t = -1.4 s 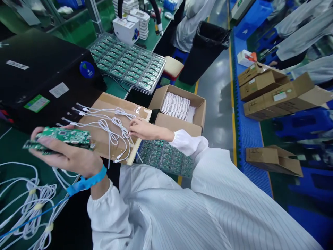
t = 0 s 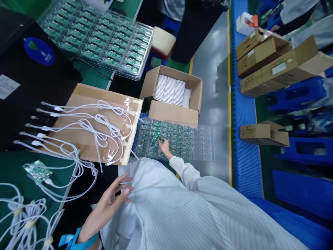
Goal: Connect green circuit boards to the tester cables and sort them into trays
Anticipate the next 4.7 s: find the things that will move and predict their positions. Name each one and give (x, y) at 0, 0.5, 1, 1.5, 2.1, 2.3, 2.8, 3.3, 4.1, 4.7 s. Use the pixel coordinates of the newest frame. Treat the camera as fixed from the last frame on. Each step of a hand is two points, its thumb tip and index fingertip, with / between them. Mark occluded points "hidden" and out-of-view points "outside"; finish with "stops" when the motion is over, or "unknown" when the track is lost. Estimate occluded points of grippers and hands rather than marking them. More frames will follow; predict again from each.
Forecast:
green circuit board: (161, 141) (160, 141) (161, 139) (160, 139) (154, 137) (156, 140) (159, 146) (155, 152) (154, 152) (152, 152)
left hand: (128, 187)/(129, 174) (127, 183)/(130, 172) (127, 182)/(130, 172) (127, 181)/(130, 171) (127, 181)/(130, 170) (127, 181)/(129, 170) (127, 181)/(129, 171) (127, 184)/(129, 171) (128, 181)/(130, 171) (119, 188)/(128, 170)
right hand: (158, 139)/(160, 139) (158, 141)/(158, 139) (160, 140)/(159, 138) (159, 139)/(158, 138) (157, 138)/(157, 138) (157, 140)/(158, 139) (158, 146)/(157, 143) (150, 152)/(153, 148) (153, 156)/(154, 152) (153, 160)/(151, 157)

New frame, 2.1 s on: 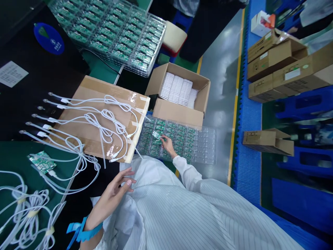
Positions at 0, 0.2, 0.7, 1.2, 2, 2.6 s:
green circuit board: (157, 135) (158, 138) (161, 145) (156, 151) (156, 151) (153, 151)
left hand: (130, 179)/(132, 168) (130, 179)/(132, 168) (130, 180)/(132, 169) (130, 182)/(132, 169) (131, 179)/(133, 169) (122, 187)/(131, 168)
right hand: (160, 137)/(160, 137) (160, 139)/(161, 138) (160, 145)/(160, 142) (152, 150)/(155, 146) (155, 155)/(156, 150) (154, 159)/(153, 156)

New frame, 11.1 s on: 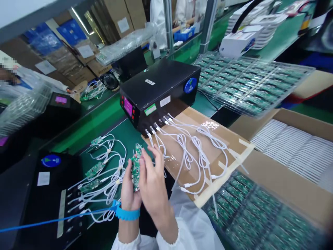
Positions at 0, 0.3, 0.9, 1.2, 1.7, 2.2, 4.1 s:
green circuit board: (138, 149) (138, 149) (135, 150) (134, 151) (131, 152) (132, 158) (119, 172)
bunch of green circuit boards: (136, 172) (118, 177) (133, 145) (130, 147) (122, 147) (124, 150) (111, 156)
white tester cable: hidden (146, 183) (146, 183) (146, 183) (145, 182) (145, 182) (150, 177)
right hand: (143, 161)/(139, 149) (162, 143)/(159, 141) (143, 145)/(142, 143) (139, 144)/(137, 145) (135, 157)/(134, 158) (135, 156)/(133, 158) (158, 136)/(155, 139)

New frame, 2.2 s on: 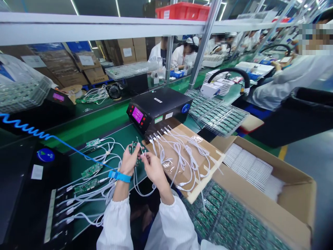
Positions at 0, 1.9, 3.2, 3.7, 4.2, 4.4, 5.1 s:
green circuit board: (139, 157) (132, 165) (121, 168) (119, 171) (119, 170) (119, 171) hidden
bunch of green circuit boards: (133, 149) (126, 151) (114, 154) (112, 157) (113, 157) (113, 157) (112, 160)
left hand: (140, 141)/(138, 145) (136, 144)/(131, 148) (121, 147)/(119, 150) (118, 150)/(122, 149) (115, 149)/(121, 149) (116, 149)/(122, 149) (123, 151)/(121, 151)
right hand: (142, 155)/(139, 158) (159, 142)/(156, 144) (138, 157)/(141, 160) (130, 161)/(131, 162) (130, 163)/(130, 163) (130, 163)/(130, 163) (134, 157)/(133, 154)

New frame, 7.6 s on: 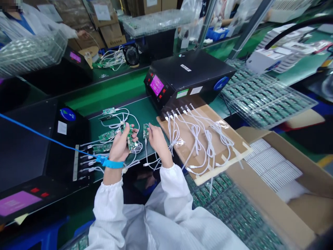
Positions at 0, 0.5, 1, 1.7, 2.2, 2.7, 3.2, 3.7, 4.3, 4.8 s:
bunch of green circuit boards: (130, 138) (136, 140) (136, 142) (136, 136) (134, 134) (132, 133) (142, 134) (147, 134) stops
left hand: (132, 121)/(135, 126) (137, 123)/(140, 128) (136, 130)/(138, 133) (137, 126)/(136, 125) (137, 127)/(131, 123) (136, 126)/(130, 121) (144, 123)/(144, 122) (152, 125)/(151, 122) (154, 126)/(153, 122) (151, 120)/(151, 120)
right hand: (150, 129)/(147, 123) (162, 167)/(153, 161) (155, 164)/(153, 159) (153, 153)/(150, 152) (153, 151)/(151, 150) (152, 149)/(151, 144) (159, 130)/(158, 130) (158, 130)/(155, 130) (158, 131)/(155, 131) (160, 141)/(161, 136)

